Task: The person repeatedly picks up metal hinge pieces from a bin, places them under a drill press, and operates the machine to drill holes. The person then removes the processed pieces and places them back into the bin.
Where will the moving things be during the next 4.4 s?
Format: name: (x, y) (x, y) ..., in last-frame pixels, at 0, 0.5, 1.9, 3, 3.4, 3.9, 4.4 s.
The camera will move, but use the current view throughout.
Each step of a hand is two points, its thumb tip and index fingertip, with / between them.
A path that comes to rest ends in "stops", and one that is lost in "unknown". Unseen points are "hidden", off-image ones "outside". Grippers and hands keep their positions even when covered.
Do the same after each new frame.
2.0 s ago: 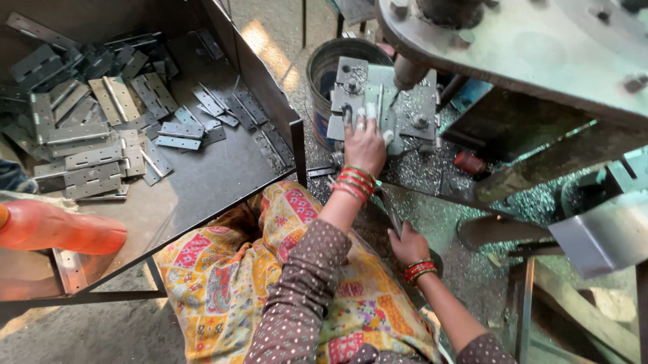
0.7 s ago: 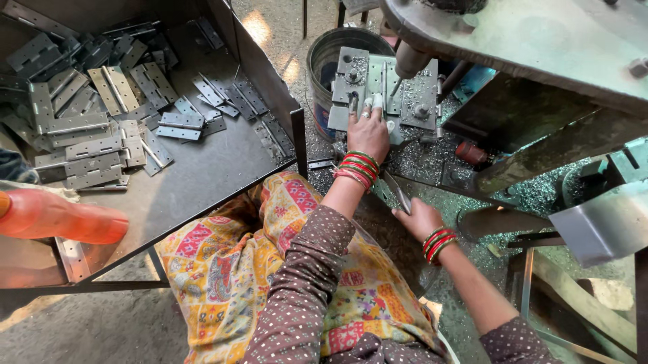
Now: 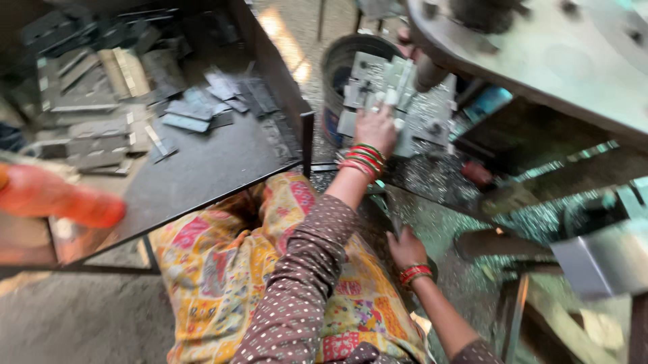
steel hinge: (187, 116) (187, 116) (273, 130) (401, 112) (400, 115) (398, 115) (398, 104)
drill press lever handle: (395, 218) (408, 219) (409, 205) (404, 213) (402, 218) stops
left hand: (394, 124)/(393, 114) (367, 156)/(364, 143) (264, 142)/(267, 125) (391, 150)/(390, 136) (391, 149)/(388, 136) (390, 150)/(386, 139) (395, 129)/(388, 118)
right hand: (389, 232)/(404, 230) (401, 240)/(414, 240) (402, 223)/(419, 226) (398, 227)/(413, 229) (395, 228)/(410, 228) (392, 228)/(406, 231) (390, 228)/(405, 230)

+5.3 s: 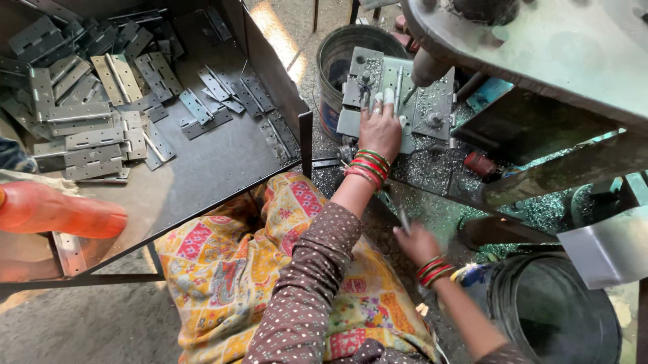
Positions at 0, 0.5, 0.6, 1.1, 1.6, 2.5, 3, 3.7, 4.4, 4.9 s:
steel hinge: (398, 87) (403, 91) (401, 93) (404, 80) (402, 79) (399, 98) (401, 89) (403, 154) (388, 146) (390, 148)
drill press lever handle: (402, 216) (409, 213) (401, 222) (404, 218) (399, 220) (409, 199) (417, 209) stops
left hand: (394, 121)/(390, 117) (391, 124)/(390, 121) (391, 128)/(390, 125) (392, 109)/(391, 104) (391, 106)/(390, 105) (388, 170)/(385, 153) (398, 131)/(387, 119) (398, 173)/(397, 168) (377, 137)/(371, 121) (379, 131)/(368, 119)
right hand: (395, 228)/(413, 229) (399, 228)/(418, 230) (392, 235)/(409, 235) (396, 233)/(411, 233) (391, 230)/(406, 231) (414, 207)/(429, 194) (430, 206)/(436, 199) stops

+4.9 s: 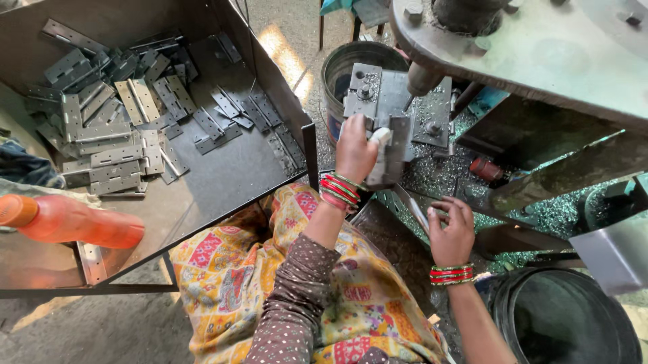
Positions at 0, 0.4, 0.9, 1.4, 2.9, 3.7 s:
steel hinge: (389, 150) (391, 137) (396, 134) (396, 120) (396, 94) hidden
drill press lever handle: (416, 211) (417, 208) (414, 205) (406, 210) (404, 211) (434, 202)
left hand: (378, 134)/(367, 123) (390, 131)/(388, 123) (394, 160)/(387, 145) (393, 146)/(387, 132) (387, 135)/(387, 130) (312, 222)/(313, 201)
right hand: (432, 207)/(436, 203) (431, 206)/(435, 202) (426, 208)/(430, 205) (398, 234)/(415, 225) (399, 233)/(416, 231) (426, 222)/(441, 202)

